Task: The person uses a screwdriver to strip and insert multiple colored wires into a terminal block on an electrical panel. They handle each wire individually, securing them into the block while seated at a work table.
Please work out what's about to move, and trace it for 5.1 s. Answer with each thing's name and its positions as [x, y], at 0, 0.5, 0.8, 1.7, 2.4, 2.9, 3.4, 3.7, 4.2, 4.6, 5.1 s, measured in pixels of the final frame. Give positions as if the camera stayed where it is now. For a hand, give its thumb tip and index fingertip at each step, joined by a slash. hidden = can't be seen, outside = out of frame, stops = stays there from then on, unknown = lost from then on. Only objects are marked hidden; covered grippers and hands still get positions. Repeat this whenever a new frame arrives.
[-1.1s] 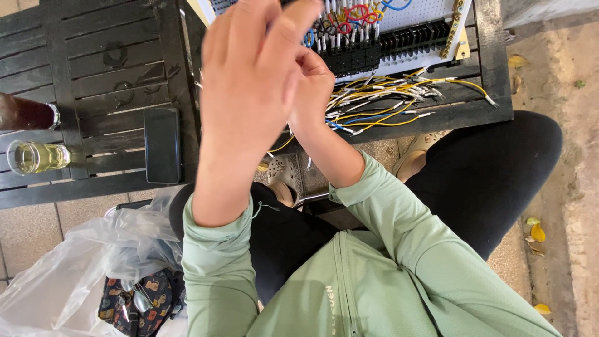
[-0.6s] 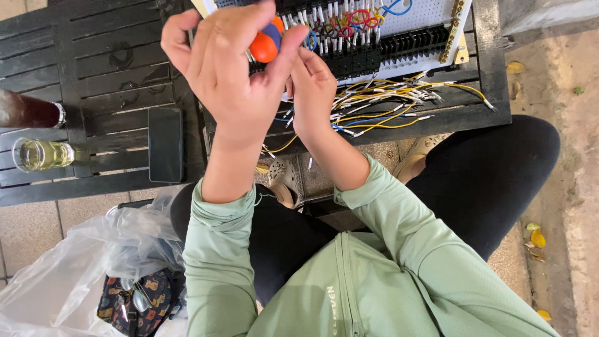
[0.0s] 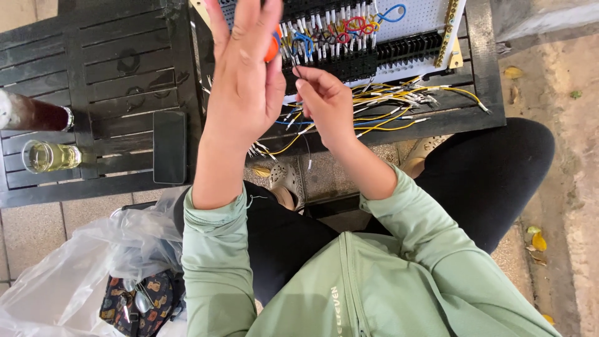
orange and blue screwdriver: [272, 45] [288, 92] [224, 40] [212, 40] [217, 50] [214, 52] [212, 53] [201, 48] [183, 51] [196, 57] [231, 63]
short black wire: [297, 68] hidden hidden [281, 48] [292, 53] [287, 60] [289, 60] [292, 47] [295, 51] stops
left hand: [275, 52]/[276, 13] [277, 84]/[281, 63] [206, 45]/[206, 15] [176, 43]/[170, 28] [195, 55]/[175, 39] [195, 54]/[176, 40] [194, 54]/[177, 43] [177, 51]/[157, 40] [152, 53]/[132, 45] [168, 48]/[142, 34] [226, 65]/[209, 45]
right hand: [300, 83]/[295, 69] [303, 65]/[312, 74] [288, 35]/[292, 46] [278, 61]/[279, 59] [289, 56]/[288, 54] [289, 56]/[284, 52] [290, 59]/[282, 54] [279, 61]/[282, 58] [286, 54]/[288, 58] [291, 55]/[292, 53] [290, 55]/[291, 50]

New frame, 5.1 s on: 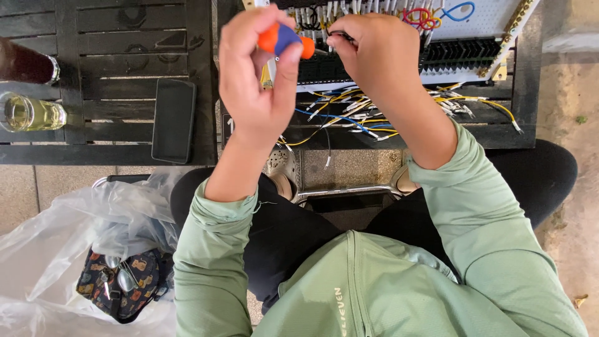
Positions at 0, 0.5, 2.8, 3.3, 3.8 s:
orange and blue screwdriver: [292, 43] [323, 81] [361, 100] [332, 114] [315, 122]
left hand: [285, 45]/[270, 15] [326, 91]/[320, 72] [365, 135]/[393, 138] [377, 114]/[382, 104] [367, 106]/[374, 114]

